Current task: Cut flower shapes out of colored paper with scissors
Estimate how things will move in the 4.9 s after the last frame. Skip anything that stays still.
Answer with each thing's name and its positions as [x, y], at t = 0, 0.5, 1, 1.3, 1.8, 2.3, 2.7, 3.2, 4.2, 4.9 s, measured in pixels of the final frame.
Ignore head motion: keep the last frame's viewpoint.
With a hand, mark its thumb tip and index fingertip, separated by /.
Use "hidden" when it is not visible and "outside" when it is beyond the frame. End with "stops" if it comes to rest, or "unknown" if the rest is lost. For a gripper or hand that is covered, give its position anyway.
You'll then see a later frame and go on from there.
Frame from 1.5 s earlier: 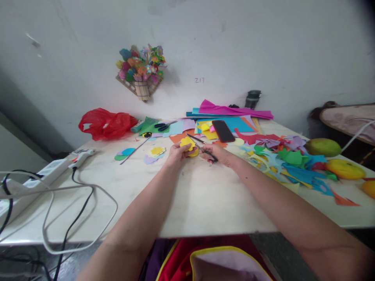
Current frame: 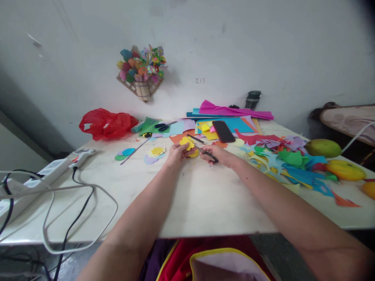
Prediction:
right hand: [198, 152]/[201, 154] [198, 158]/[201, 155] [198, 157]/[201, 154] [198, 158]/[201, 154] [199, 157]/[202, 153] [200, 159]/[201, 154] stops

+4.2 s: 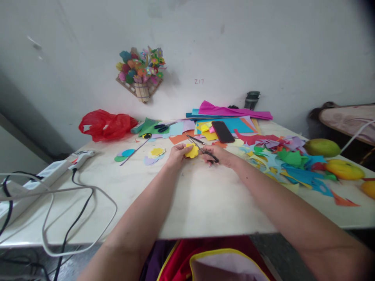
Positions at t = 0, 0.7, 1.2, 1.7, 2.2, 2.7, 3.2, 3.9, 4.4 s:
left hand: [195, 147]/[190, 150] [194, 147]/[188, 150] [194, 147]/[188, 150] [196, 148]/[190, 150] [200, 152]/[195, 152] [197, 149]/[193, 149] [200, 150]/[197, 149] [196, 146]/[193, 146] [193, 145]/[190, 145]
right hand: [198, 159]/[200, 155] [198, 161]/[201, 156] [198, 161]/[201, 156] [197, 159]/[201, 152] [199, 153]/[203, 145] [198, 152]/[203, 145] [197, 153]/[202, 145] [196, 153]/[202, 150] [197, 156]/[201, 156]

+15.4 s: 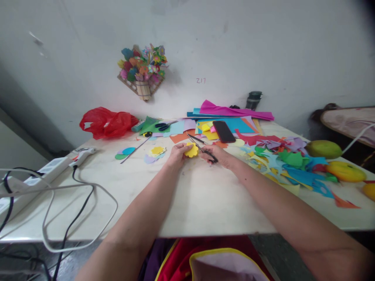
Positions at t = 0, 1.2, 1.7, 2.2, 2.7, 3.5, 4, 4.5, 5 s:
black-handled metal scissors: [202, 148] [207, 144] [207, 144] [209, 144] [204, 148] stops
left hand: [195, 145]/[190, 148] [203, 153]/[196, 153] [201, 147]/[199, 148] [197, 146]/[195, 146] [194, 145]/[193, 144] stops
right hand: [197, 158]/[201, 155] [200, 153]/[203, 144] [200, 150]/[204, 143] [199, 147]/[205, 143] [198, 155]/[202, 155] stops

